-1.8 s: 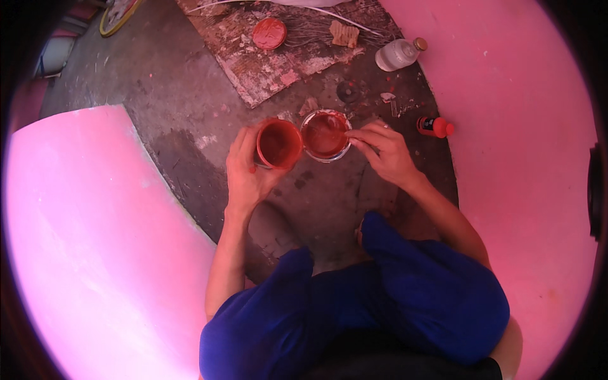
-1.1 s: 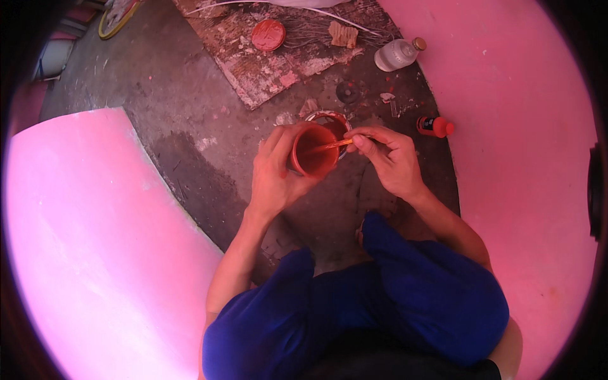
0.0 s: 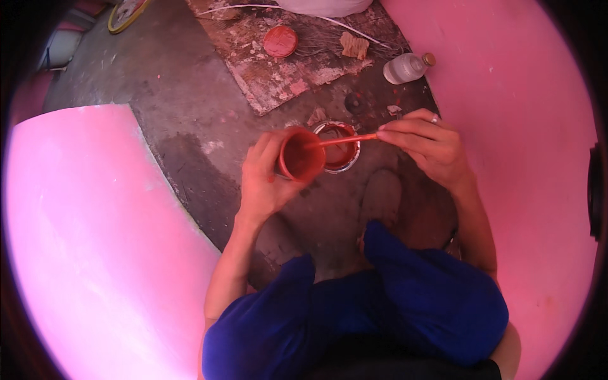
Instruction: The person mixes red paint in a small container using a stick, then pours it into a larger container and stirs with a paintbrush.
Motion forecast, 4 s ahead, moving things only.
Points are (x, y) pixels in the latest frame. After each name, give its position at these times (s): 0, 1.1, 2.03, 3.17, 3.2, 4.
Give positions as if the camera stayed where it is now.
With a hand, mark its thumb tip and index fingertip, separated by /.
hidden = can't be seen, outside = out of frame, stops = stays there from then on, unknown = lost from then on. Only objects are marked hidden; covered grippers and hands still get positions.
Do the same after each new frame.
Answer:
small red paint cup: (301, 155) (276, 153) (315, 158) stops
left hand: (314, 170)/(302, 131) (292, 165)/(271, 133) (332, 176)/(318, 133) (326, 174)/(316, 135) stops
right hand: (392, 142)/(382, 132) (355, 151)/(352, 143) (393, 139)/(381, 135) (388, 149)/(377, 134) (384, 149)/(373, 134) (384, 148)/(380, 138)

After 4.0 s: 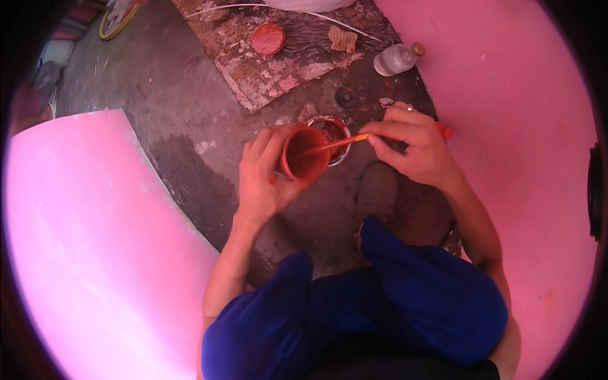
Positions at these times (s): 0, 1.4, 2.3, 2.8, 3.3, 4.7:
small red paint cup: (305, 155) (289, 151) (310, 154) (311, 154) (312, 156) (287, 156)
thin paint-covered stirring stick: (337, 143) (353, 133) (331, 146) (331, 147) (337, 146) (343, 133)
left hand: (314, 168)/(303, 128) (301, 164)/(287, 129) (323, 170)/(305, 129) (322, 169)/(308, 128) (323, 169)/(308, 129) (301, 168)/(284, 132)
right hand: (374, 141)/(369, 132) (390, 118)/(378, 122) (367, 154)/(354, 141) (372, 149)/(357, 138) (367, 143)/(371, 138) (383, 129)/(384, 121)

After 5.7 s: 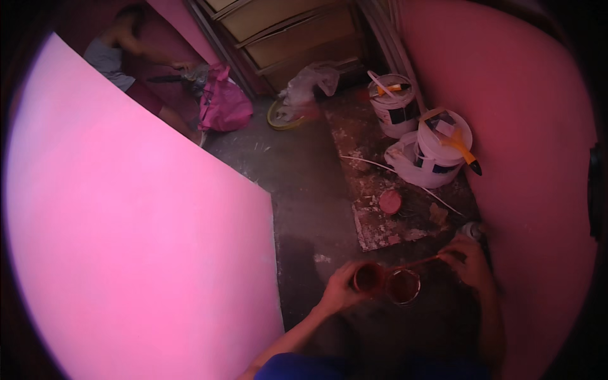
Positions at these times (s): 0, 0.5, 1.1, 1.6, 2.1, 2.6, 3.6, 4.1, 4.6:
small red paint cup: (369, 278) (342, 267) (327, 276) (325, 276) (323, 278) (319, 270) (351, 286) (365, 286) (376, 285)
thin paint-covered stirring stick: (416, 263) (436, 82) (397, 95) (392, 98) (392, 98) hidden hidden hidden hidden
yellow-handled paintbrush with red bristles: (389, 89) (389, 89) (389, 89) (378, 89) (381, 83) (443, 93) (408, 284) (426, 284) (431, 284)
left hand: (376, 288)/(371, 264) (352, 279)/(339, 255) (342, 285)/(328, 264) (341, 285)/(326, 264) (341, 285)/(326, 265) (336, 280)/(320, 256) (359, 296)/(351, 271) (373, 298)/(368, 272) (381, 297)/(379, 271)
right hand: (442, 256)/(443, 250) (452, 90)/(453, 90) (409, 89)/(410, 87) (405, 84)/(406, 78) (398, 80)/(399, 75) (473, 72)/(469, 70) (416, 284)/(419, 282) (453, 272)/(444, 276) (462, 272)/(453, 275)

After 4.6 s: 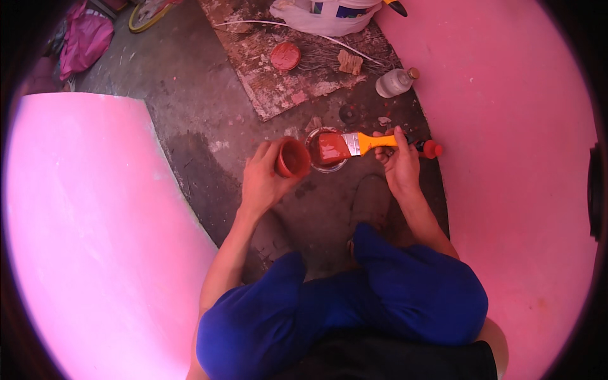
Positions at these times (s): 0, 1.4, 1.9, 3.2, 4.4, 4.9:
small red paint cup: (292, 159) (308, 162) (310, 170) (312, 176) (319, 165) (322, 165)
yellow-handled paintbrush with red bristles: (367, 142) (335, 153) (351, 165) (363, 167) (376, 143) (364, 140)
left hand: (303, 172)/(290, 140) (327, 185)/(313, 137) (330, 194)/(314, 143) (328, 191)/(315, 150) (334, 184)/(318, 139) (340, 180)/(319, 133)
right hand: (399, 127)/(387, 132) (354, 162)/(359, 143) (367, 167)/(377, 137) (381, 171)/(390, 144) (411, 111)/(399, 117) (391, 88)/(376, 118)

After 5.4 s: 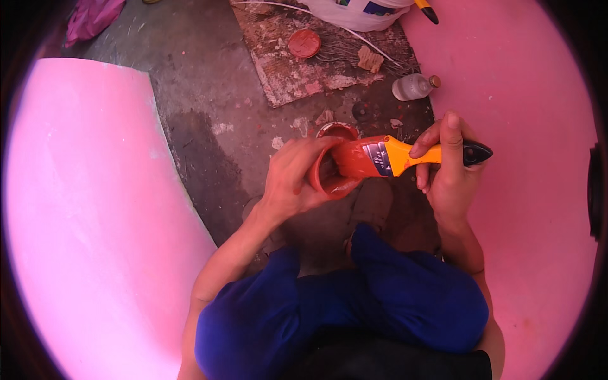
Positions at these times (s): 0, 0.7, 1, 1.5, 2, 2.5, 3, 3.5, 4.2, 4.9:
small red paint cup: (334, 170) (337, 163) (333, 163) (340, 176) (335, 175) (333, 172) (342, 163) (347, 173) (339, 176) (333, 160)
yellow-handled paintbrush with red bristles: (404, 156) (400, 160) (389, 167) (396, 173) (415, 171) (433, 168) (421, 155) (397, 156) (420, 157) (409, 157)
left hand: (347, 179)/(337, 141) (348, 191)/(341, 134) (348, 194)/(345, 135) (353, 198)/(347, 145) (350, 193)/(341, 145) (344, 192)/(334, 143) (355, 188)/(341, 133) (366, 188)/(341, 140) (357, 187)/(332, 145) (352, 189)/(327, 130)
right hand: (455, 109)/(423, 140) (449, 138)/(433, 133) (413, 169)/(426, 149) (422, 174)/(437, 155) (441, 176)/(458, 157) (459, 171)/(477, 155) (474, 135)/(446, 146) (447, 118)/(426, 144) (472, 129)/(451, 146) (472, 153)/(450, 163)

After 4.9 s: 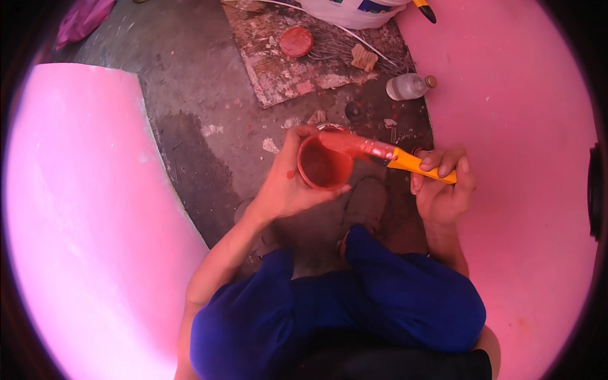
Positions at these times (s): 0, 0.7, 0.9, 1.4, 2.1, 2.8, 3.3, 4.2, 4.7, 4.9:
small red paint cup: (325, 161) (336, 172) (335, 180) (332, 187) (342, 201) (338, 219) (331, 217) (340, 185) (303, 181) (279, 169)
yellow-handled paintbrush with red bristles: (403, 160) (399, 173) (402, 181) (417, 183) (399, 193) (407, 206) (427, 199) (391, 173) (426, 157) (382, 157)
left hand: (344, 191)/(318, 131) (353, 212)/(345, 138) (348, 223)/(345, 144) (340, 232)/(339, 149) (339, 238)/(360, 175) (336, 252)/(362, 195) (327, 249)/(351, 194) (347, 208)/(344, 154) (314, 208)/(306, 153) (299, 192)/(278, 141)
right hand: (468, 157)/(444, 167) (449, 181)/(444, 127) (451, 198)/(452, 145) (462, 202)/(469, 155) (445, 207)/(431, 166) (455, 221)/(441, 190) (474, 213)/(473, 181) (440, 137)/(414, 153) (482, 143)/(450, 152) (416, 150)/(393, 156)

